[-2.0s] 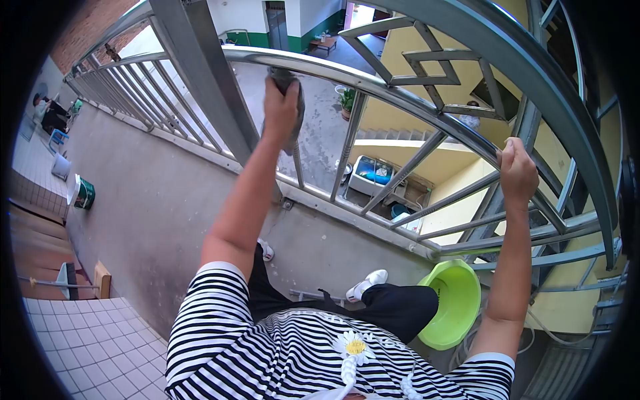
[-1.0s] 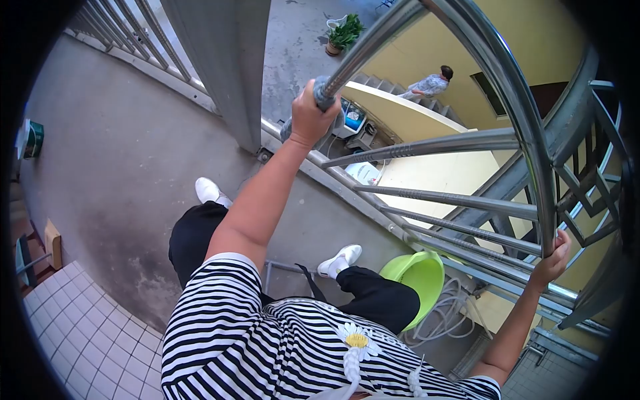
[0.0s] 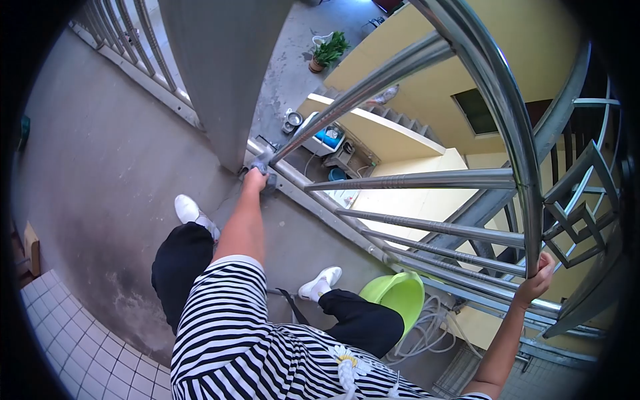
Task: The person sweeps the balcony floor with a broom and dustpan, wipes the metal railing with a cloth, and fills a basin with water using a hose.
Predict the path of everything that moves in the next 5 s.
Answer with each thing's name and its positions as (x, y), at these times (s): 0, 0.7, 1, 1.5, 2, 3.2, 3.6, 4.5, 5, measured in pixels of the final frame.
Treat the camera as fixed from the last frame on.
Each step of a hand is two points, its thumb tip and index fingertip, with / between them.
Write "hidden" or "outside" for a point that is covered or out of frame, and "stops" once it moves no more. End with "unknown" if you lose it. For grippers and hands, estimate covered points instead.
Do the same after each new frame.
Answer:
gray cleaning cloth: (262, 166) (311, 165) (374, 118) (369, 235) (500, 317) (456, 255) (457, 244) (477, 295) (476, 292)
green plastic basin: (396, 303) (396, 303) (396, 303) (396, 303) (396, 303) (396, 303) (396, 303) (395, 311) (394, 327)
translucent white hose: (428, 327) (428, 327) (428, 327) (428, 327) (428, 327) (428, 327) (421, 333) (443, 357) (443, 358)
left hand: (272, 169)/(265, 162) (314, 141)/(310, 131) (358, 79)/(364, 76) (467, 197)/(442, 158) (522, 310)/(531, 305) (516, 268)/(518, 256) (522, 255)/(526, 244) (509, 284)/(511, 275) (509, 283)/(509, 273)
right hand: (549, 263)/(542, 253) (543, 257)/(541, 249) (539, 273)/(546, 265) (397, 369)/(397, 369) (375, 358)/(377, 358) (403, 342)/(405, 341) (403, 341)/(398, 341) (426, 340)/(424, 340) (417, 348)/(416, 349)

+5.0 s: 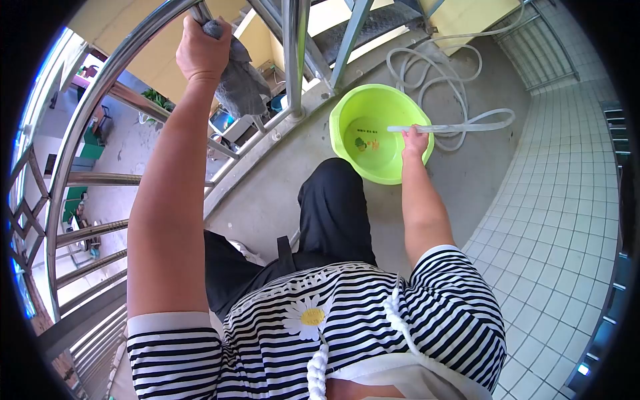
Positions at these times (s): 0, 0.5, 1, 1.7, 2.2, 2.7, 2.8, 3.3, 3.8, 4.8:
gray cleaning cloth: (237, 76) (240, 85) (237, 76) (229, 89) (144, 243) (120, 181) (120, 180) (116, 173) stops
green plastic basin: (380, 133) (380, 133) (399, 147) stops
translucent white hose: (445, 92) (440, 101) (441, 97) (442, 98) (446, 102) (453, 116) (454, 116) (451, 114) (452, 107) (452, 112)
left hand: (225, 15)/(205, 23) (221, 17)/(205, 24) (223, 17)/(205, 24) (218, 42)/(191, 34) (112, 173)/(105, 154) (83, 118)/(73, 97) stops
right hand: (411, 123)/(415, 123) (402, 136)/(406, 133) (418, 150)/(423, 148) (407, 169)/(412, 165) (406, 167)/(411, 164) (410, 168)/(415, 165) (410, 169)/(415, 167) (408, 174)/(413, 171) (403, 175)/(409, 174) (404, 177)/(409, 176)

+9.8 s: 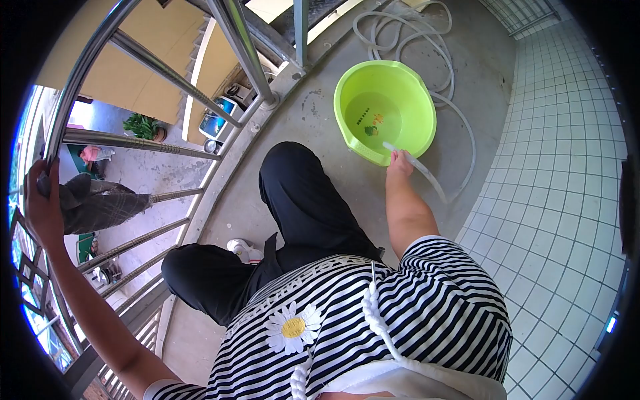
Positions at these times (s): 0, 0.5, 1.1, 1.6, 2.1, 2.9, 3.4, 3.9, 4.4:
gray cleaning cloth: hidden (95, 204) (95, 204) (94, 204) (96, 203) (96, 199) (95, 195) (96, 188) (97, 185)

